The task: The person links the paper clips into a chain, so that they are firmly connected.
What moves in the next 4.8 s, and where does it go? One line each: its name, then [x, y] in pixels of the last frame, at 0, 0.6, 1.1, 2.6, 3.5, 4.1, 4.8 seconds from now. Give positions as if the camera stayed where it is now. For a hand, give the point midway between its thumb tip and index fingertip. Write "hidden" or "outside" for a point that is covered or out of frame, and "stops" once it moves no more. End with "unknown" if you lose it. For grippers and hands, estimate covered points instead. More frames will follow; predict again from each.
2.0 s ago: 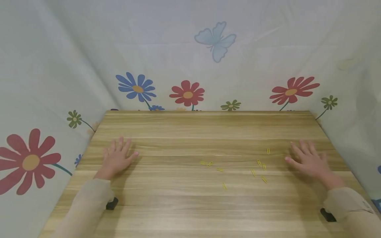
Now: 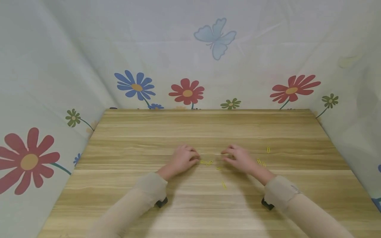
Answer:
right hand: [217, 156] [209, 159] stops

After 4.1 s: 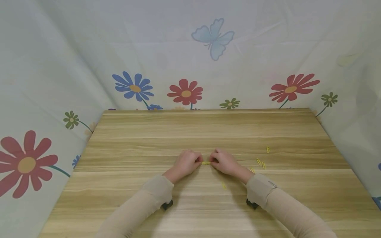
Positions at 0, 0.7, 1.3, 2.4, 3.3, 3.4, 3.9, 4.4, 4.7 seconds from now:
yellow paper clip: [203, 163] [203, 161] [204, 157] [206, 154] stops
yellow paper clip: [208, 163] [210, 161] [211, 158] stops
right hand: [206, 162] [207, 160] [209, 158] stops

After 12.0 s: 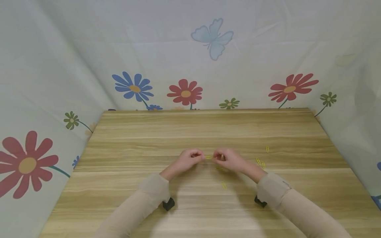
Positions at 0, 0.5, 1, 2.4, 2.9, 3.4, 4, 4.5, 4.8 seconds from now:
yellow paper clip: [220, 169] [220, 169] [220, 169] [219, 169] [218, 164] [213, 160] [211, 160] stops
right hand: [209, 159] [216, 167] [216, 168] [218, 169] [215, 164] [212, 160] [208, 160] stops

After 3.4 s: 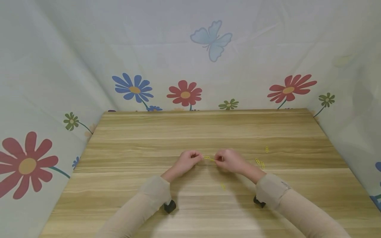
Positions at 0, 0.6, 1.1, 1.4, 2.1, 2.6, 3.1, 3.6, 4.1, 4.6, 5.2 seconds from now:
yellow paper clip: [207, 157] [206, 157] [206, 157] [206, 157] [205, 157] [205, 157] [205, 156] [206, 158] [205, 163] [203, 163] [200, 162]
yellow paper clip: [213, 160] [211, 160] [210, 159] [209, 158] [211, 157] [212, 157] [211, 156] [210, 158] [209, 159] [209, 159] [205, 158]
right hand: [211, 161] [208, 160] [207, 160] [208, 160] [210, 158] [211, 157] [210, 156] [208, 158] [208, 159] [209, 159] [217, 173]

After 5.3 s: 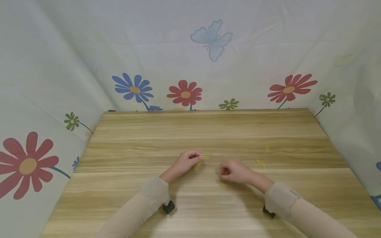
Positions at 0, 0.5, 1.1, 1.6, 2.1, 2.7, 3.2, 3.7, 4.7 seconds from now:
yellow paper clip: [224, 186] [224, 186] [224, 182] [226, 180] [225, 180] [226, 180] [225, 181] [225, 179] [220, 164]
right hand: [217, 175] [219, 183] [221, 180] [222, 179] [223, 179] [224, 179] [223, 180] [224, 179] [219, 165]

